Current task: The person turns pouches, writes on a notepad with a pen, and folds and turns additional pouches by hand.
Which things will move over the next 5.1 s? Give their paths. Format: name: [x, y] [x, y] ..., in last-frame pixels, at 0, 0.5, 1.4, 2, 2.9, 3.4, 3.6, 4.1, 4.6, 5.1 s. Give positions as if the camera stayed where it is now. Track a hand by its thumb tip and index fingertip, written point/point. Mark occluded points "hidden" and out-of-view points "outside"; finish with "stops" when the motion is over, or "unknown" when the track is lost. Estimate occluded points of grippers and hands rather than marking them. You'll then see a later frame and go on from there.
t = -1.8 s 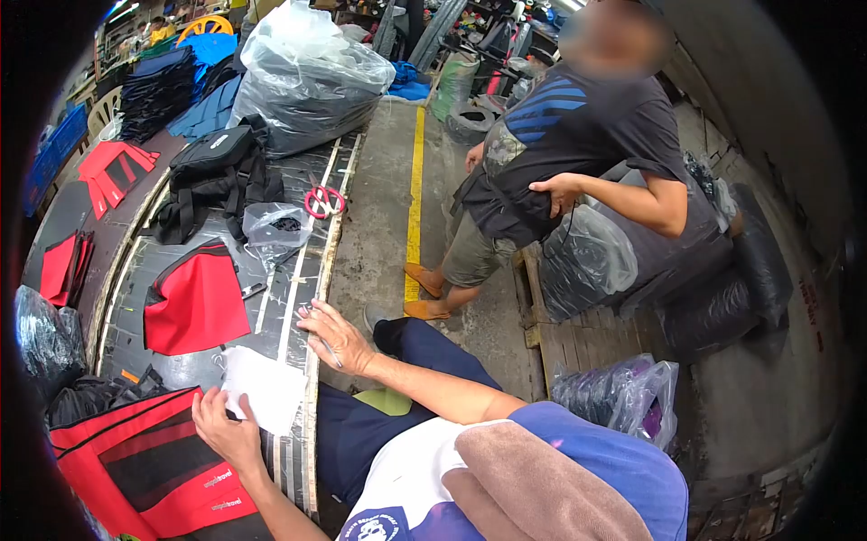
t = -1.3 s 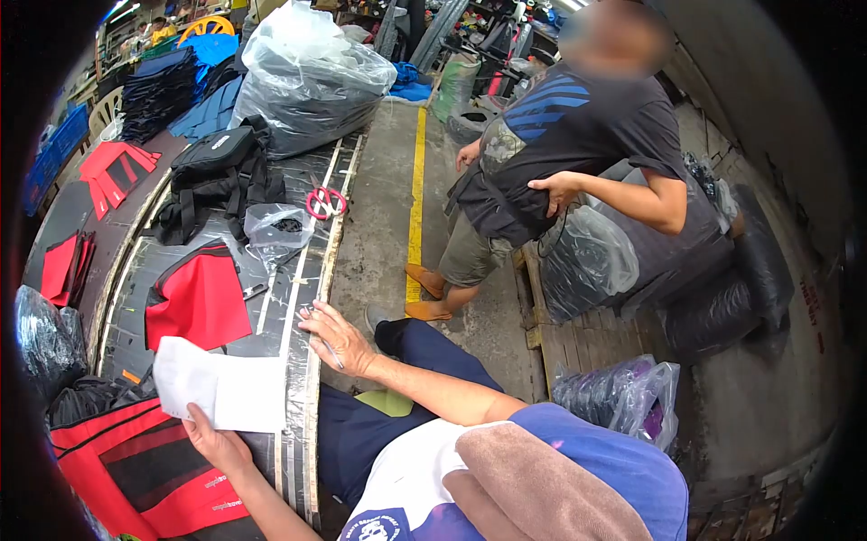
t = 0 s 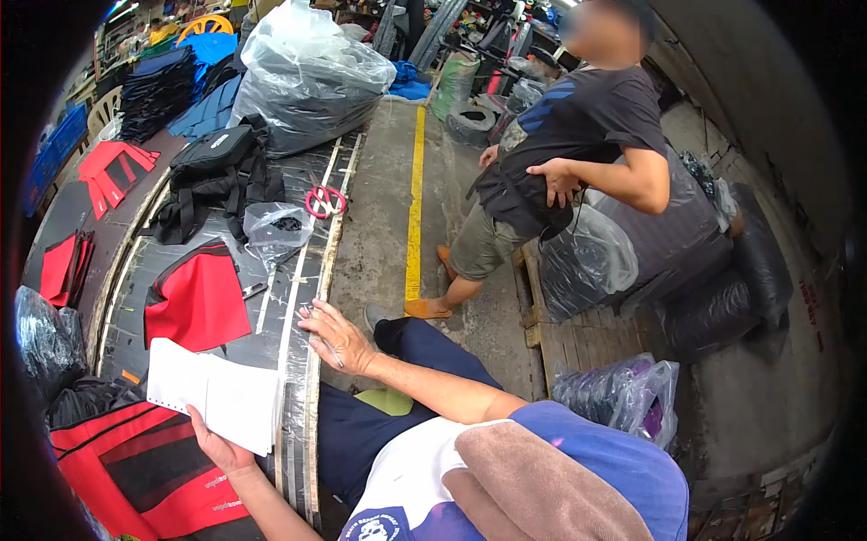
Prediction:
pen: [327, 348] [327, 348] [326, 347] [327, 345] [327, 341] [158, 201] outside hidden hidden hidden

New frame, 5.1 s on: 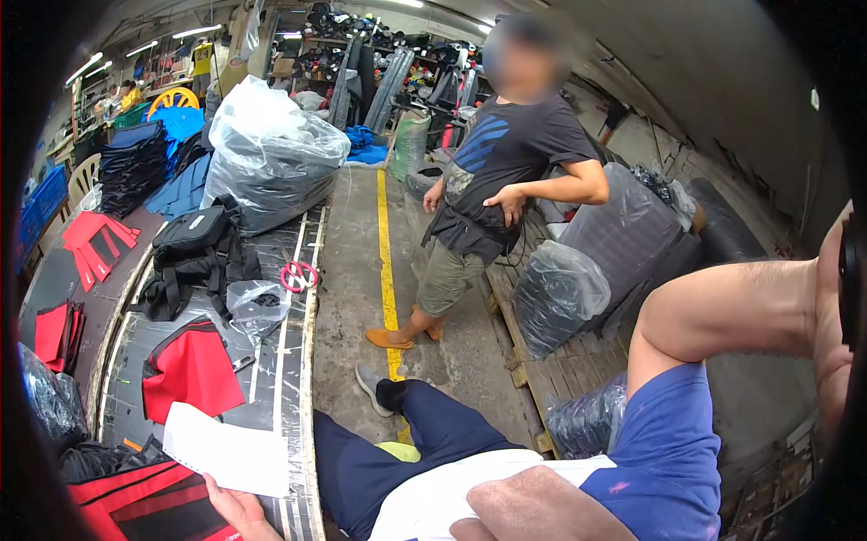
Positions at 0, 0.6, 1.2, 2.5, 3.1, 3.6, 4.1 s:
pen: hidden hidden hidden [333, 310] [298, 399] stops

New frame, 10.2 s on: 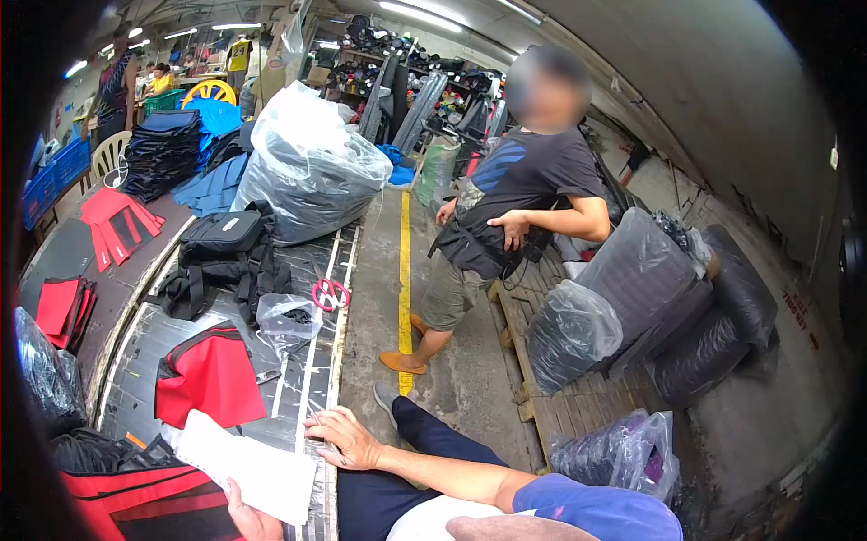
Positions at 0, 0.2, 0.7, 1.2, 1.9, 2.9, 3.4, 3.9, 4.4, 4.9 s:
white paper notepad: [248, 469] [247, 466] [263, 468] [273, 473] [264, 472] [244, 467] [244, 464] stops
left hand: [228, 475]/[233, 455] [228, 479]/[223, 461] [224, 477]/[222, 467] [231, 472]/[235, 465] [225, 476]/[236, 480] [216, 480]/[219, 473] [216, 481]/[213, 472] [220, 480]/[214, 471] stops

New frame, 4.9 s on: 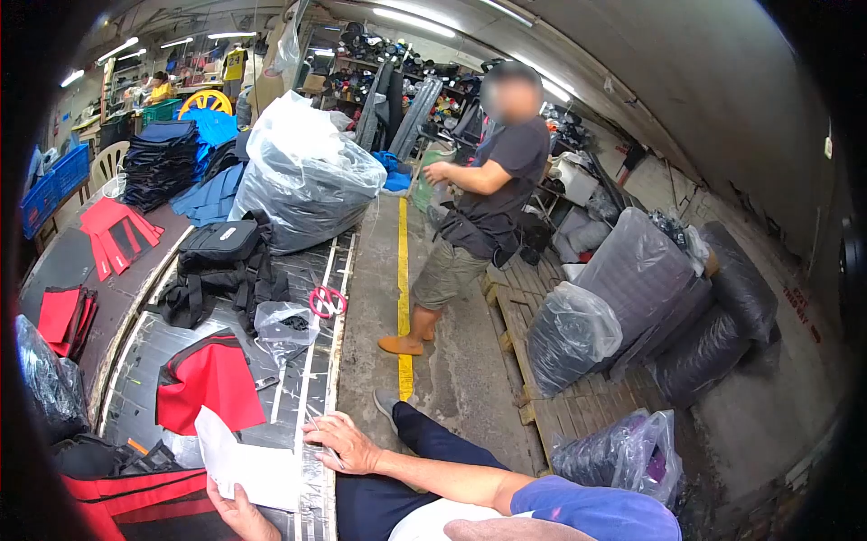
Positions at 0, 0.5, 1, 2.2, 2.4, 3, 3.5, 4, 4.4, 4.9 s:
pen: [320, 425] [320, 425] hidden [320, 426] [319, 426] [277, 431] [279, 433] [295, 437] [289, 432] [285, 396]
left hand: [230, 483]/[213, 469] [225, 481]/[224, 466] [215, 482]/[215, 468] [226, 476]/[223, 469] [222, 476]/[223, 470] [220, 462]/[232, 453] [210, 461]/[225, 454] [236, 477]/[228, 460] stops

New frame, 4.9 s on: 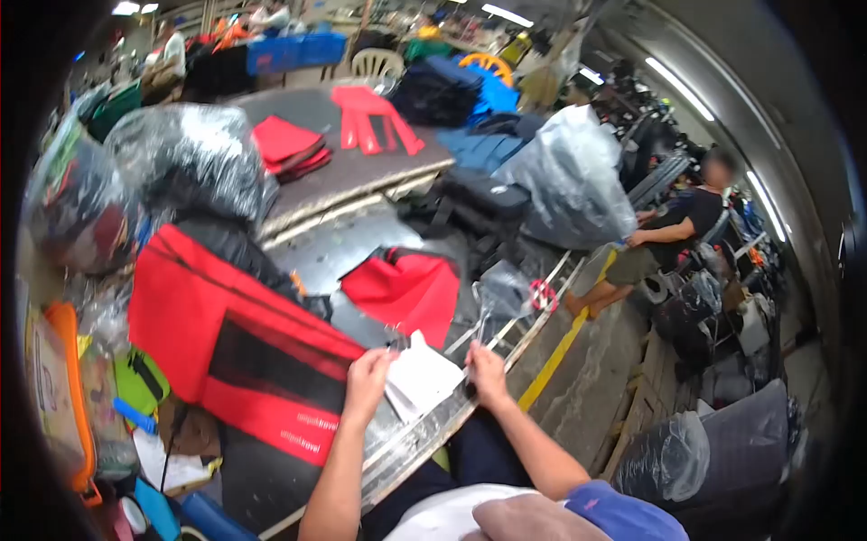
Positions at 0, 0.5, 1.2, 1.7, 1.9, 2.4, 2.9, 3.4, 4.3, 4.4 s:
white paper notepad: [421, 379] [411, 379] [257, 472] [182, 457] stops
red pouch with black mesh: [404, 293] [404, 293] [404, 293] [404, 293] [404, 293] [404, 293] [390, 291] [398, 349] [393, 371] [387, 374]
left hand: [383, 365]/[390, 351] [398, 365]/[388, 343] [220, 467]/[195, 452] [285, 442]/[274, 424] [617, 479]/[627, 467] [396, 506]/[389, 491] [378, 477]/[363, 463] [442, 373]/[387, 315] [392, 409]/[372, 436] [404, 424]/[380, 448]
right hand: [474, 342]/[467, 362] [424, 365]/[426, 357] [441, 351]/[437, 344] [451, 363]/[449, 355] [447, 368]/[447, 360] [449, 366]/[450, 361] [419, 257]/[420, 249] [494, 371]/[493, 340] [521, 461]/[532, 440] [546, 403]/[559, 362]

